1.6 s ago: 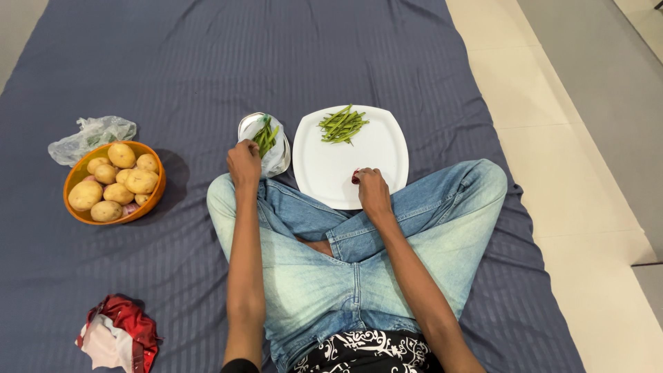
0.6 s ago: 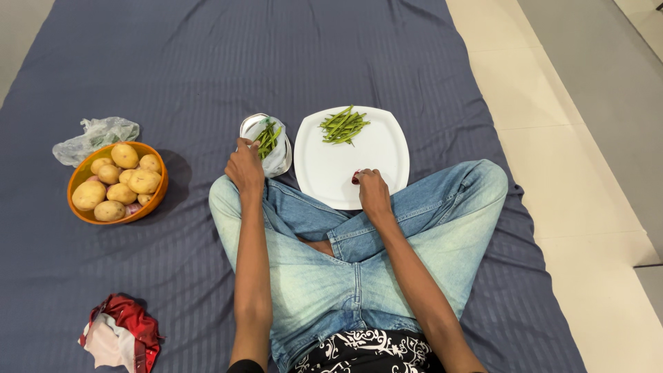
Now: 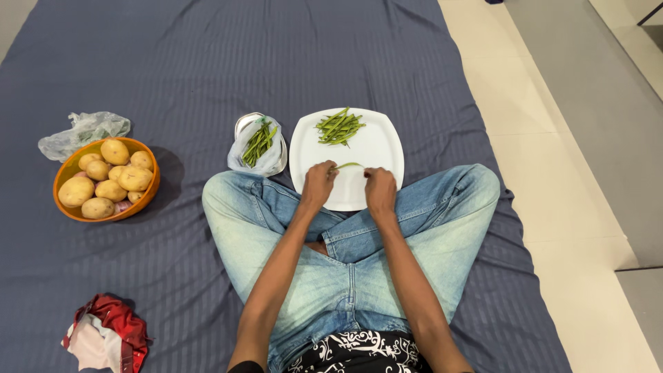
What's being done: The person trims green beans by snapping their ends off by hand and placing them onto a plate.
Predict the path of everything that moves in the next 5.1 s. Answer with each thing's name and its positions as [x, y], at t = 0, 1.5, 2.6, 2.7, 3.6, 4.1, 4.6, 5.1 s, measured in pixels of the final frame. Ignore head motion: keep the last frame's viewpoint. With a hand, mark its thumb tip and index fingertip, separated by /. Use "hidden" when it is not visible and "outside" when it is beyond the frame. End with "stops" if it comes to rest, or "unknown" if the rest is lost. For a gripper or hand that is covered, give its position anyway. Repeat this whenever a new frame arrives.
single green bean: [348, 165] [329, 171] [340, 165] [340, 165] [337, 165] [326, 172] [336, 165] [327, 170]
small red scrap: hidden [343, 163] [326, 169] [326, 169] [325, 170] [335, 168] [329, 169] [330, 167]
left hand: [335, 170]/[336, 165] [314, 177]/[315, 176] [317, 177]/[314, 177] [317, 178]/[313, 177] stops
right hand: [373, 175]/[367, 169] [331, 187]/[345, 162] [336, 188]/[325, 170] [336, 188]/[325, 169] [328, 182]/[326, 175] [342, 179]/[342, 162] [334, 181]/[328, 172] [337, 179]/[335, 162]

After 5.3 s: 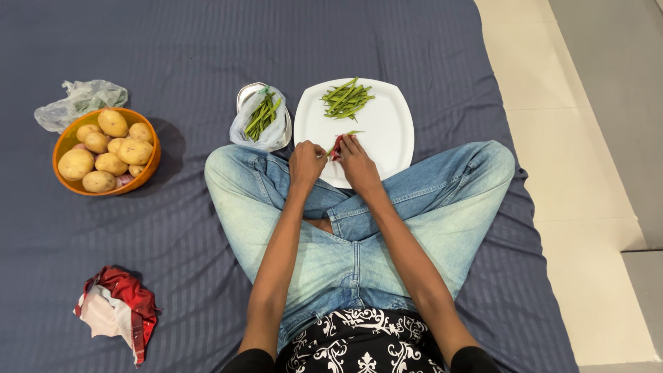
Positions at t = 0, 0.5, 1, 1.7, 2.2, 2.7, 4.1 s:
single green bean: [342, 137] [344, 141] [346, 140] [352, 145] stops
left hand: [325, 156]/[323, 152] [327, 155]/[326, 152] [325, 154]/[327, 151] [324, 154]/[327, 152] [322, 154]/[326, 137] stops
right hand: [340, 159]/[342, 140] [342, 159]/[335, 153] [338, 164]/[337, 158] [342, 162]/[331, 149] stops

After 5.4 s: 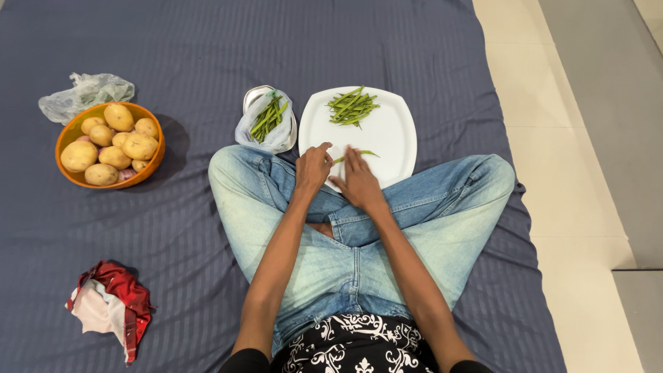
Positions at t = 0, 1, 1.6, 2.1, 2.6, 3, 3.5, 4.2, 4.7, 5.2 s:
right hand: [332, 178]/[350, 151] [326, 183]/[339, 155] [328, 182]/[337, 155] [338, 174]/[353, 150] [350, 168]/[371, 145] [334, 176]/[348, 151] [329, 182]/[339, 155] [330, 177]/[347, 151] [327, 184]/[340, 157] [332, 181]/[350, 150]

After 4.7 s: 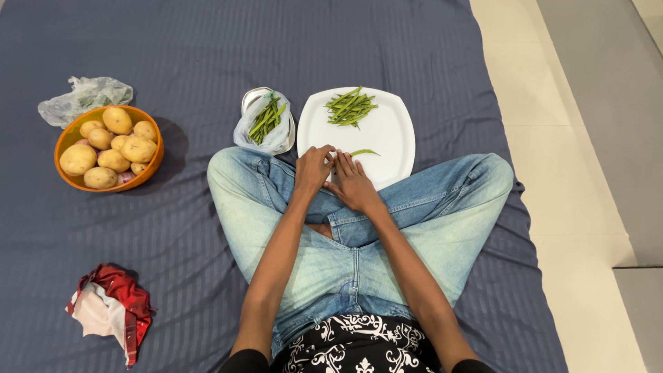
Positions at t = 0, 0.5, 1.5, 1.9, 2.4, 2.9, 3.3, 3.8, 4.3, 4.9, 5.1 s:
right hand: [326, 185]/[338, 157] [331, 182]/[349, 151] [338, 174]/[362, 146] [333, 176]/[351, 148] [330, 182]/[344, 155] [326, 185]/[338, 156] [337, 176]/[356, 148] [339, 175]/[361, 147] [343, 173]/[365, 146] [344, 173]/[365, 146] [329, 181]/[340, 154]

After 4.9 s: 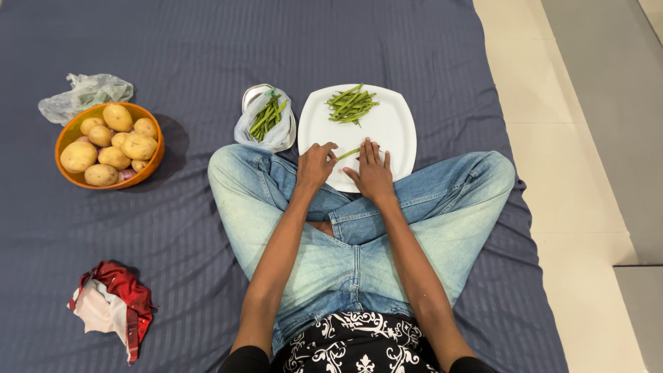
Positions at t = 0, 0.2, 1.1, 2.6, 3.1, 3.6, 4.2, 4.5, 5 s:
single green bean: [349, 153] [358, 150] [346, 154] [346, 154] [348, 154] [346, 155] [359, 150] [347, 153] [362, 149]
right hand: [344, 170]/[365, 143] [329, 178]/[341, 151] [339, 171]/[357, 145] [339, 173]/[360, 146] [343, 169]/[363, 144] [336, 171]/[350, 148] [339, 174]/[343, 150] [354, 166]/[356, 144] [341, 170]/[346, 147]

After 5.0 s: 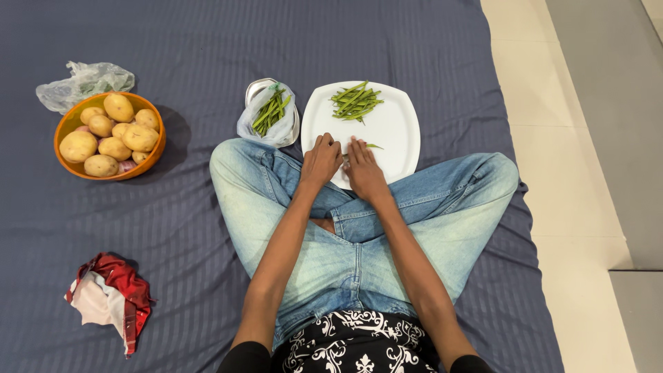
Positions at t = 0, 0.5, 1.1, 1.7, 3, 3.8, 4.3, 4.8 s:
single green bean: [367, 146] [349, 152] [351, 152] [353, 153] [353, 152] [349, 154] [355, 152] [355, 152]
right hand: [345, 167]/[350, 143] [349, 162]/[360, 139] [350, 164]/[365, 140] [374, 154]/[370, 147] [372, 153]/[367, 146] [359, 154]/[356, 148] [374, 151]/[370, 146] [374, 149]/[372, 146]

